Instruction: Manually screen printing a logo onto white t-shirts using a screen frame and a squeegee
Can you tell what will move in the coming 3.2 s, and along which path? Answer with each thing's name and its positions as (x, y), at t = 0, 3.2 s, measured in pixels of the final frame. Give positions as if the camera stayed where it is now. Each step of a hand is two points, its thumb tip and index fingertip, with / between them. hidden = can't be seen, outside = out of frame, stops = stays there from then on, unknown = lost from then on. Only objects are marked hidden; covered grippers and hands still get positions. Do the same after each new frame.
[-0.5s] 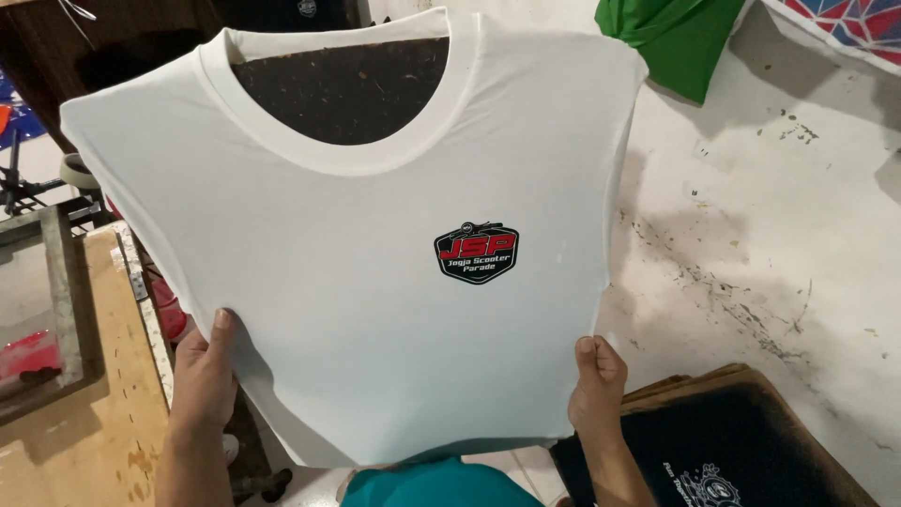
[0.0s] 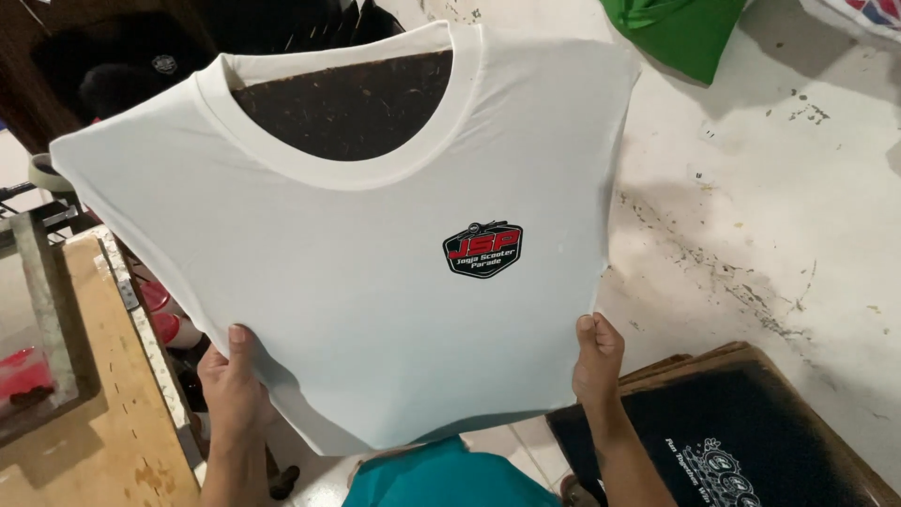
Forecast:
white t-shirt on board with red and black logo: (380, 261) (445, 77)
left hand: (237, 327)/(257, 316) (448, 299)/(441, 293)
right hand: (585, 317)/(588, 346) (475, 145)/(481, 147)

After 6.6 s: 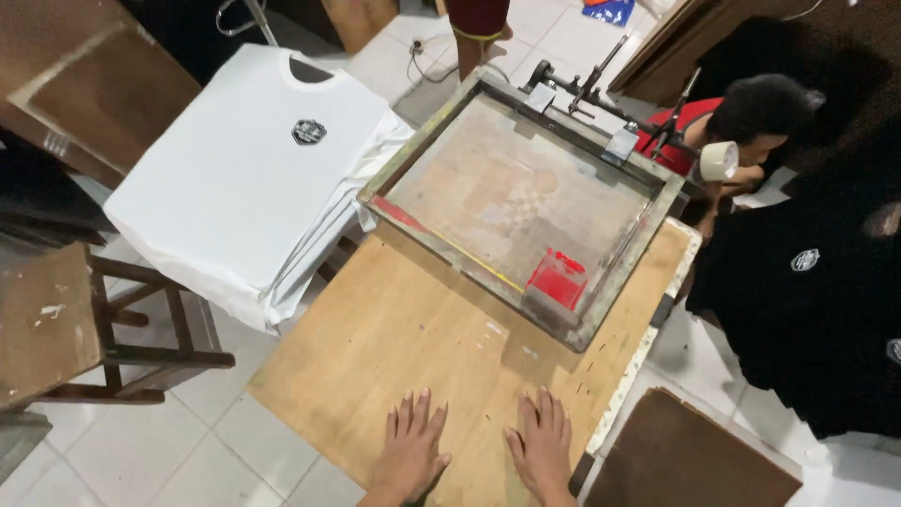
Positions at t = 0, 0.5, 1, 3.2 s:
left hand: (450, 455)/(443, 405) (428, 472)/(446, 419) (331, 382)/(348, 344) (414, 198)/(422, 210)
right hand: (510, 425)/(525, 395) (513, 419)/(530, 389) (479, 409)/(523, 413) (486, 388)/(512, 363)

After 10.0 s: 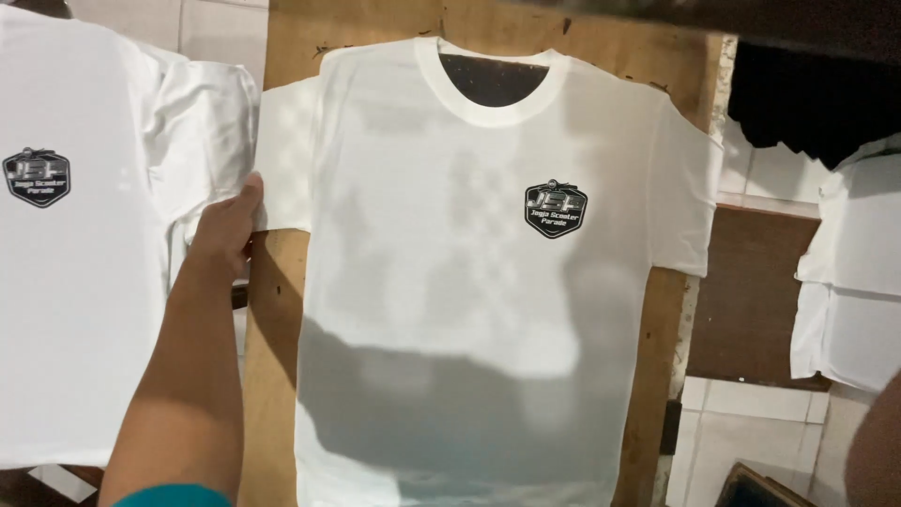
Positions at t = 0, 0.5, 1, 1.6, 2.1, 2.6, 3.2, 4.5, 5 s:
white t-shirt on board with black logo: (479, 275) (476, 270) (456, 303) (456, 303) (464, 222) (462, 232) (463, 238) (449, 258) (445, 261)
wooden screen printing frame: hidden hidden (408, 80) (394, 128) (398, 130) (395, 138) stops
small wooden squeegee: hidden hidden (680, 193) (557, 285) stops
left hand: (257, 174)/(264, 214) (221, 170)/(208, 179) (143, 210)/(176, 181) (251, 251)/(263, 279) (255, 252)/(258, 281) (254, 251)/(260, 292) (265, 248)/(256, 286) (322, 353)/(261, 362) (317, 361)/(265, 372)

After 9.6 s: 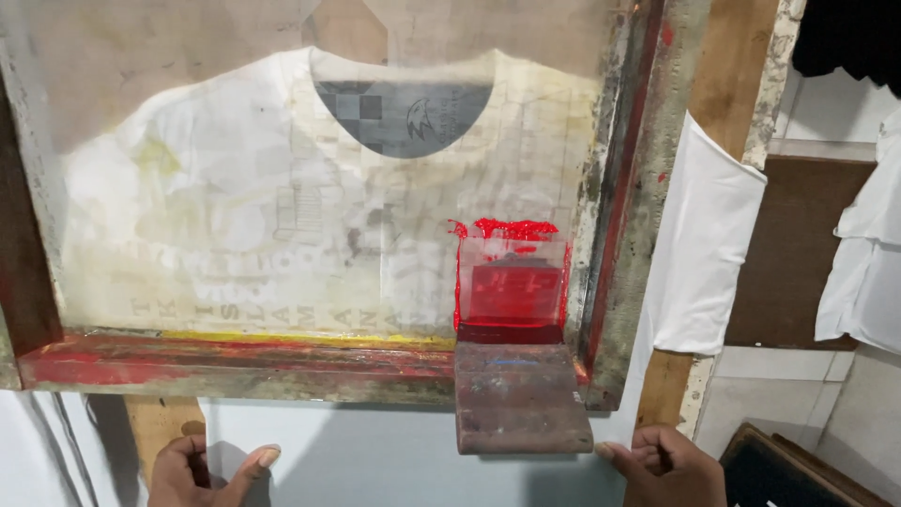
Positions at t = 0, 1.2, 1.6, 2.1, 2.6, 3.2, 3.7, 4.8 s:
small wooden squeegee: (521, 397) (521, 397) (521, 397) (521, 397) (521, 397) (521, 397) (521, 397) (507, 372)
left hand: (267, 445)/(217, 454) (274, 440)/(212, 466) (157, 393)/(154, 433) (90, 363)/(115, 388) (171, 419)/(116, 381) (271, 439)/(189, 405) (101, 398)/(99, 377) (73, 376)/(94, 434)
right hand: (603, 447)/(628, 457) (604, 446)/(637, 460) (605, 441)/(640, 445) (507, 467)/(535, 412) (645, 456)/(687, 399) (596, 410)/(629, 365) (583, 479)/(631, 398) (531, 414)/(502, 372)

